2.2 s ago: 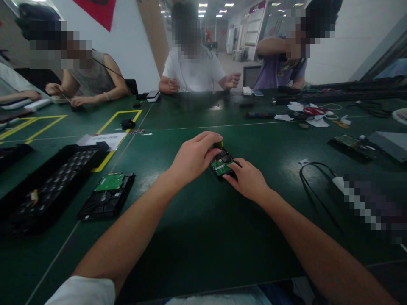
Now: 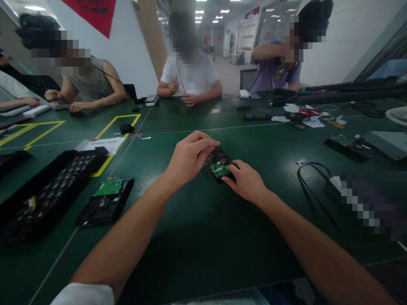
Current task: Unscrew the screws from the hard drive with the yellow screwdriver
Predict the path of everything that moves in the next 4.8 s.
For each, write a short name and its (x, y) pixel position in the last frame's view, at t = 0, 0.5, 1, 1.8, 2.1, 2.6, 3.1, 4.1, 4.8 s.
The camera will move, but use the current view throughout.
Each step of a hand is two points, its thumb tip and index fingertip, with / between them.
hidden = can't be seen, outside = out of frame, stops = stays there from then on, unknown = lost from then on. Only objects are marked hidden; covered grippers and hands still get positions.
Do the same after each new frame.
yellow and black screwdriver: (216, 152) (212, 146) (212, 147) (211, 149) (213, 149) (209, 147) (216, 146) (217, 147) (211, 147)
left hand: (211, 146)/(221, 144) (217, 151)/(216, 144) (215, 151)/(216, 145) (219, 152)/(209, 147) (211, 146)/(217, 143) (212, 148)/(215, 142) (215, 150)/(221, 140) (214, 150)/(222, 142) (214, 148)/(215, 143)

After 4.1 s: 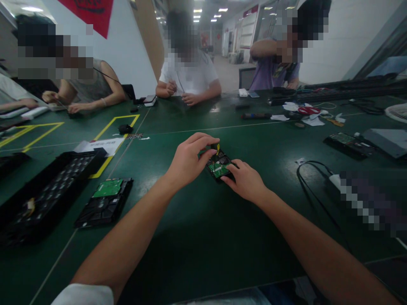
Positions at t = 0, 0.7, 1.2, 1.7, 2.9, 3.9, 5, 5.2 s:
left hand: (212, 150)/(220, 142) (212, 148)/(213, 143) (214, 148)/(217, 141) (215, 150)/(216, 142) (214, 149)/(214, 145) (217, 152)/(211, 147) (216, 150)/(210, 147) (212, 148)/(217, 144)

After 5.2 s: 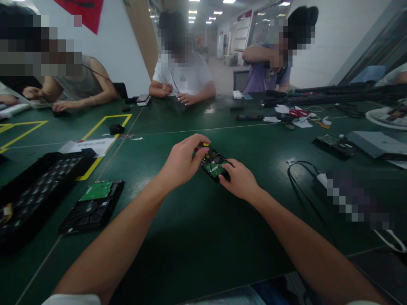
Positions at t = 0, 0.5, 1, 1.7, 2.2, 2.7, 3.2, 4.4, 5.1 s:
yellow and black screwdriver: (205, 148) (209, 148) (211, 151) (207, 148) (211, 150) (214, 152) (207, 152) (212, 151) (208, 149)
left hand: (205, 149)/(210, 144) (207, 152)/(212, 144) (216, 157)/(213, 150) (212, 153)/(208, 147) (211, 154)/(216, 148) (209, 151)/(217, 145) (215, 158)/(211, 149) (208, 150)/(213, 144) (212, 152)/(208, 147)

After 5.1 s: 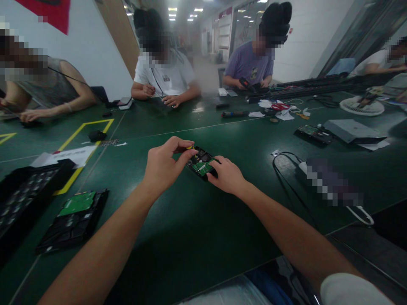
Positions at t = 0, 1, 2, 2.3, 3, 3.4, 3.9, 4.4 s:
left hand: (193, 151)/(190, 147) (190, 150)/(192, 140) (187, 149)/(193, 142) (189, 151)/(194, 142) (190, 150)/(198, 144) (185, 148)/(197, 143) (194, 152)/(189, 149) (191, 149)/(196, 144)

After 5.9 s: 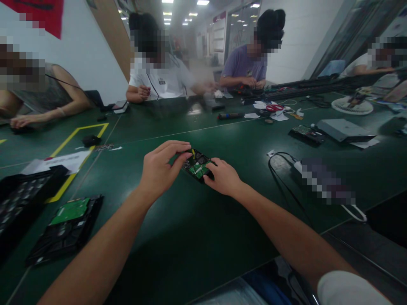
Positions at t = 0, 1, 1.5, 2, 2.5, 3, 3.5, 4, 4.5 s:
yellow and black screwdriver: (191, 153) (192, 153) (185, 152) (188, 151) (182, 148) (179, 148) (181, 146) (177, 145) (172, 142)
hard drive with green circuit board: (198, 166) (197, 166) (198, 166) (196, 165) (196, 166) (196, 166) (196, 165) (194, 164) (190, 166)
left hand: (188, 153)/(191, 150) (186, 152)/(193, 146) (193, 157)/(186, 148) (181, 151)/(189, 144) (190, 157)/(183, 143) (186, 155)/(180, 143) (186, 155)/(180, 142) (183, 153)/(178, 140) (179, 151)/(173, 137)
right hand: (205, 175)/(207, 168) (205, 175)/(206, 168) (205, 175)/(206, 167) (205, 175)/(206, 168) (205, 175)/(206, 168) (205, 175)/(206, 168) (205, 175)/(206, 166) (207, 165)/(211, 160) (268, 137)/(289, 137)

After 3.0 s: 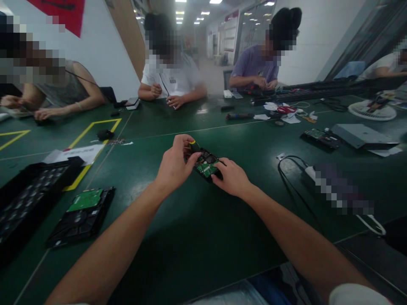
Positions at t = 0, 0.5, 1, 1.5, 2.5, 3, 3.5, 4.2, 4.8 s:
yellow and black screwdriver: (191, 146) (192, 144) (190, 143) (185, 140) (184, 144) (172, 158) (166, 167) (166, 170) (162, 179)
hard drive with green circuit board: (207, 164) (207, 163) (205, 162) (201, 164) (201, 164) (201, 164) (201, 164) (201, 164) (193, 171)
left hand: (197, 154)/(192, 141) (197, 153)/(192, 140) (194, 151)/(191, 138) (191, 149)/(186, 135) (188, 148)/(191, 135) (186, 160)/(191, 159) (185, 158)/(185, 154) (186, 167)/(190, 159) (187, 176)/(190, 163)
right hand: (214, 174)/(214, 167) (214, 174)/(215, 166) (216, 164)/(220, 160) (280, 140)/(303, 140) (231, 160)/(229, 159) (230, 162)/(230, 163) (226, 159)/(226, 160) (227, 160)/(227, 160) (204, 173)/(203, 174)

